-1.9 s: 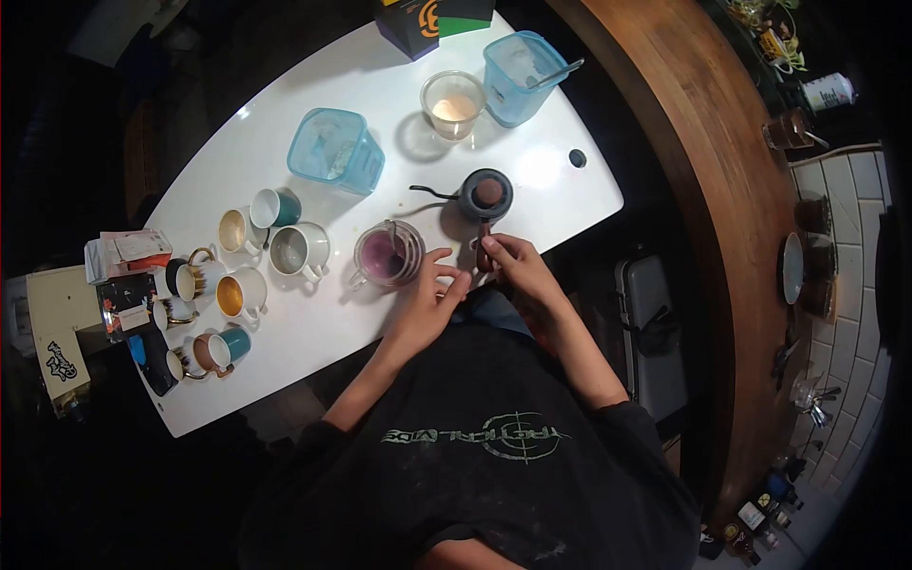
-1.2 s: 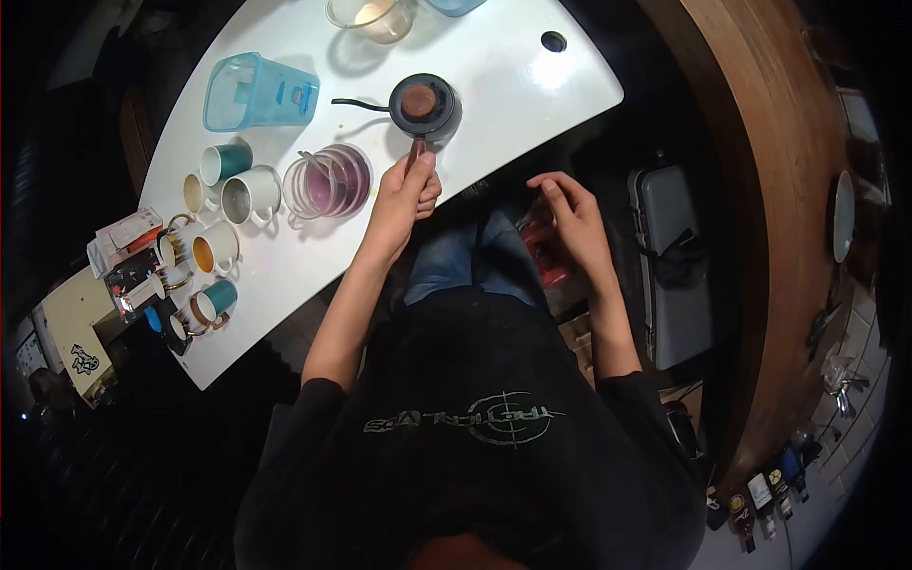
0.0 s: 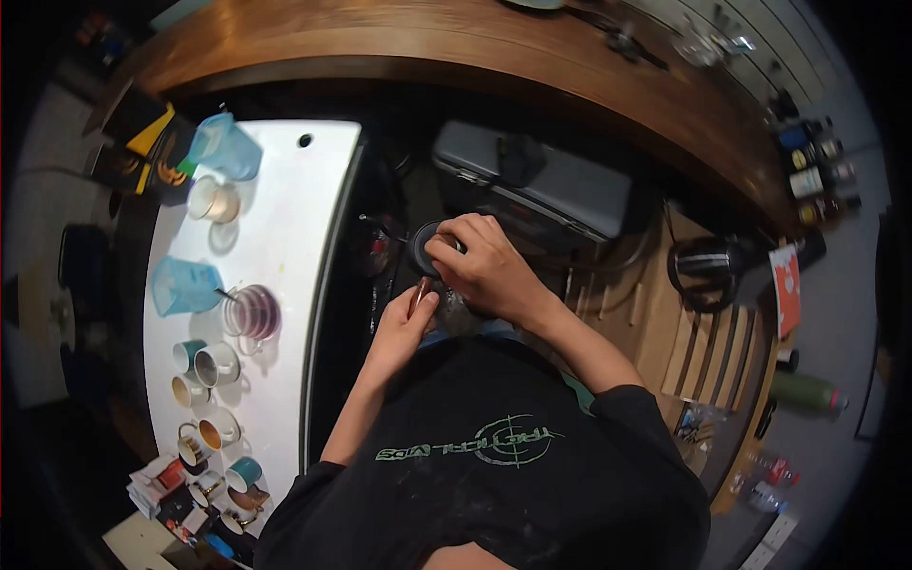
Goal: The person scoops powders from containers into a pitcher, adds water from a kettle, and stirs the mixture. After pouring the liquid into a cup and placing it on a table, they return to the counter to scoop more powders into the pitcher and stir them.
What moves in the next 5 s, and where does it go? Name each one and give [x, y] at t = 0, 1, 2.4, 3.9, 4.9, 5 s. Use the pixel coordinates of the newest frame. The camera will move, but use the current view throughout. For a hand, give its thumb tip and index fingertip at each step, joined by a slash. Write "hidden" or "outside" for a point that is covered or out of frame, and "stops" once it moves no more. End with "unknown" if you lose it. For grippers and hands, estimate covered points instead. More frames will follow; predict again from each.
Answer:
black gooseneck kettle: [432, 252] [616, 257] [594, 247] [655, 255] [649, 262] [648, 262]
round kettle lid with wooden knob: [436, 247] [706, 148] stops
steel and black electric kettle: [708, 271] [708, 271] [739, 270] [750, 265] stops
left hand: [435, 290]/[436, 307] [608, 292]/[598, 307] [586, 283]/[575, 303] [652, 280]/[628, 305] [645, 290]/[623, 312] [645, 291]/[622, 313]
right hand: [444, 262]/[437, 247] [722, 150]/[727, 143] [762, 309]/[743, 306] [768, 210]/[778, 230] [764, 208]/[780, 217] [764, 209]/[774, 212]

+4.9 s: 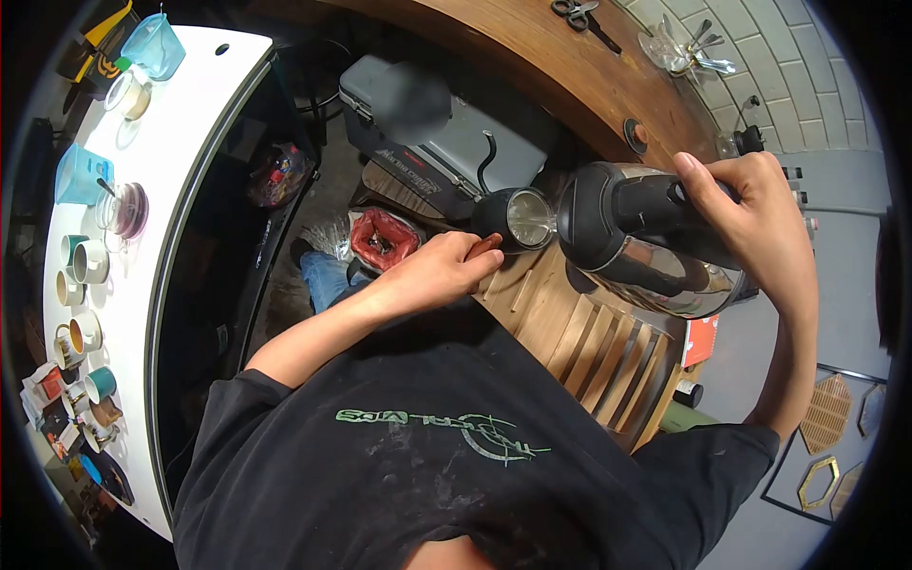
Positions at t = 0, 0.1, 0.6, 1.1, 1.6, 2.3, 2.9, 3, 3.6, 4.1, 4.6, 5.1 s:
black gooseneck kettle: [514, 219] [513, 218] [508, 216] [507, 217] [509, 219] [493, 209] [490, 197] [487, 198] [487, 205] [499, 201] [509, 198] [495, 179]
steel and black electric kettle: [644, 237] [643, 235] [641, 227] [641, 227] [642, 227] [614, 222] [633, 271] [634, 273] [624, 270] [621, 267] stops
left hand: [500, 250]/[471, 273] [499, 251]/[470, 274] [496, 248]/[465, 272] [494, 249]/[464, 273] [494, 251]/[463, 275] [481, 247]/[451, 270] [456, 229]/[437, 251] [454, 229]/[432, 250] [454, 234]/[431, 259] unknown
right hand: [678, 156]/[705, 190] [676, 153]/[697, 179] [669, 141]/[691, 169] [670, 135]/[693, 167] [673, 138]/[699, 173] [714, 175]/[718, 229] [696, 303]/[671, 304] [684, 307]/[659, 306] [658, 305]/[633, 298] [649, 307]/[623, 301] [650, 303]/[622, 298] [638, 315]/[623, 310]

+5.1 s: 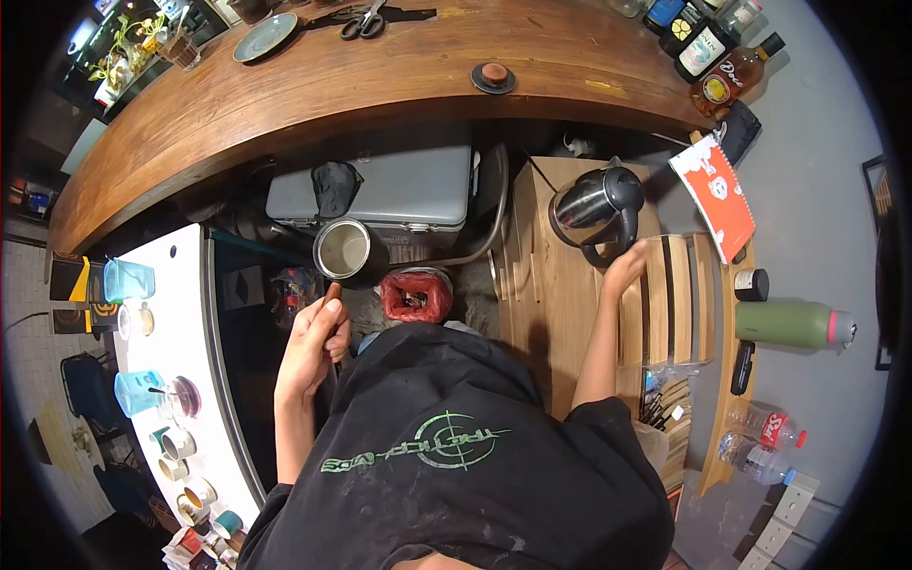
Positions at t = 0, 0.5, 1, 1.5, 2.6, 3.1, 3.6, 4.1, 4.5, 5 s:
black gooseneck kettle: [349, 252] [329, 263] [249, 295] [187, 320] [163, 325] [165, 325] [165, 323] [164, 311] stops
round kettle lid with wooden knob: [493, 77] [491, 77] [428, 81] [208, 262] [161, 319] [160, 320] [152, 312] stops
left hand: [337, 295]/[338, 318] [324, 305]/[330, 329] [262, 329]/[274, 350] [203, 342]/[216, 353] [179, 334]/[189, 343] [175, 335]/[195, 338] [179, 409]/[186, 414] [181, 415]/[186, 421] [180, 413]/[185, 415] [177, 412]/[178, 415]
right hand: [645, 238]/[631, 241] [500, 80]/[500, 66] [411, 85]/[413, 72] [200, 271]/[187, 259] [161, 321]/[150, 318] [160, 321]/[148, 319] [177, 339]/[191, 341] [172, 328]/[181, 334] [151, 381]/[148, 370] [161, 395]/[157, 395]

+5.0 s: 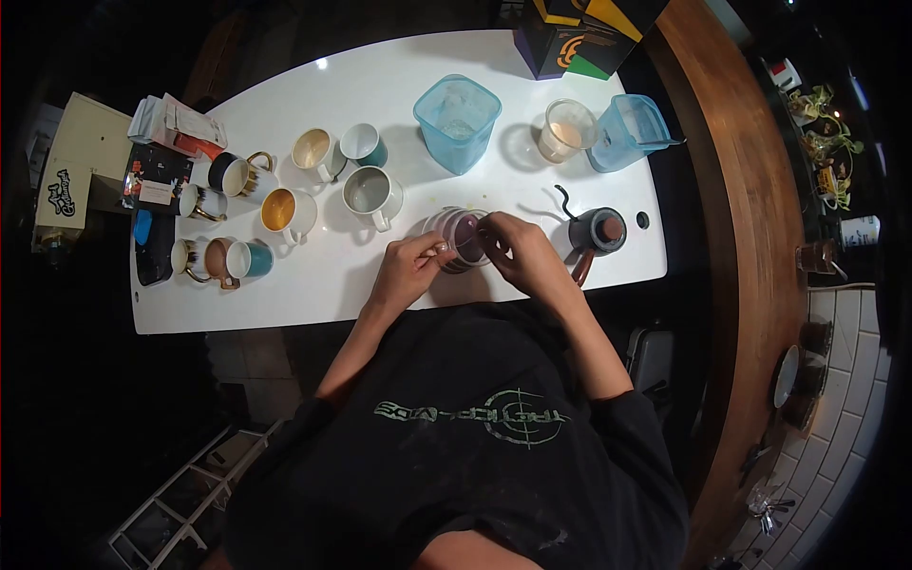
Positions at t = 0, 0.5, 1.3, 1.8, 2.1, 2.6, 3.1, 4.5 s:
ribbed glass pitcher: [457, 238] [460, 237] [457, 240] [458, 263] [457, 298] [438, 391] [370, 398] [263, 301]
metal spoon: [475, 228] [476, 229] [476, 234] [478, 263] [475, 317] [497, 424] [490, 394] [375, 205]
left hand: [452, 251]/[443, 243] [454, 251]/[443, 242] [446, 250]/[438, 244] [445, 278]/[434, 268] [445, 322]/[432, 313] [417, 412]/[407, 409] [347, 415]/[342, 416] [238, 314]/[242, 321]
right hand: [486, 236]/[486, 225] [494, 237]/[485, 229] [493, 240]/[482, 235] [501, 273]/[494, 260] [502, 318]/[491, 308] [540, 417]/[529, 407] [541, 395]/[527, 380] [383, 196]/[389, 198]

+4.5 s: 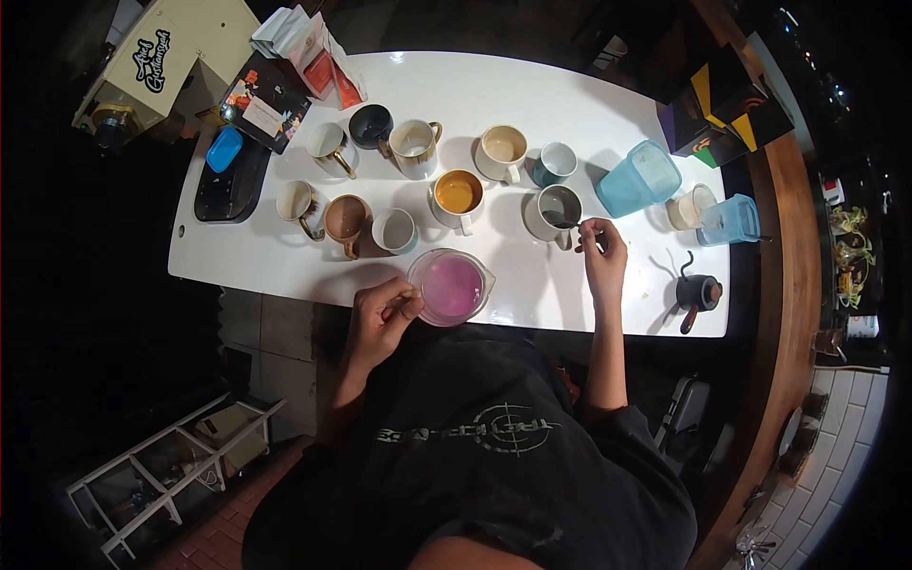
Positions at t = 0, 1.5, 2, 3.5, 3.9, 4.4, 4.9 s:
ribbed glass pitcher: [449, 286] [432, 257] [414, 261] [427, 231] [433, 221] [439, 212] [442, 210]
teal cup with white interior: [554, 165] [556, 164] [557, 155] [485, 250] [483, 250] stops
left hand: [423, 295]/[415, 303] [403, 269]/[396, 276] [387, 272]/[380, 279] [416, 234]/[395, 229] [433, 231]/[412, 220] [448, 240]/[438, 221] [450, 241]/[442, 227]
right hand: [584, 220]/[581, 223] [543, 170]/[580, 142] [544, 163]/[571, 136] [476, 276]/[483, 214] stops

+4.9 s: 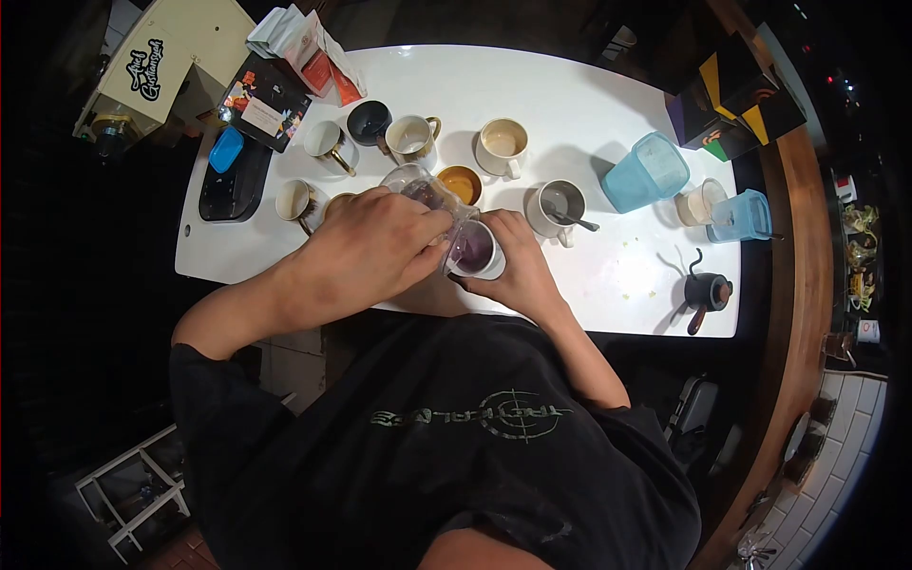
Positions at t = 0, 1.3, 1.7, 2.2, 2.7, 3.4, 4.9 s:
ribbed glass pitcher: [428, 211] [433, 219] [443, 222] [449, 221] [450, 222] [387, 243] [502, 278]
teal cup with white interior: [475, 248] [478, 258] [486, 262] [487, 261] [489, 259] [495, 248] [771, 259]
left hand: [437, 243]/[428, 229] [437, 272]/[437, 266] [436, 283]/[430, 285] [434, 287]/[427, 289] [436, 287]/[427, 288] [362, 282]/[355, 284] [469, 296]/[459, 303]
right hand: [467, 274]/[476, 217] [464, 277]/[471, 220] [466, 277]/[477, 219] [468, 272]/[478, 222] [469, 271]/[481, 219] [480, 276]/[490, 214] [735, 312]/[733, 159]

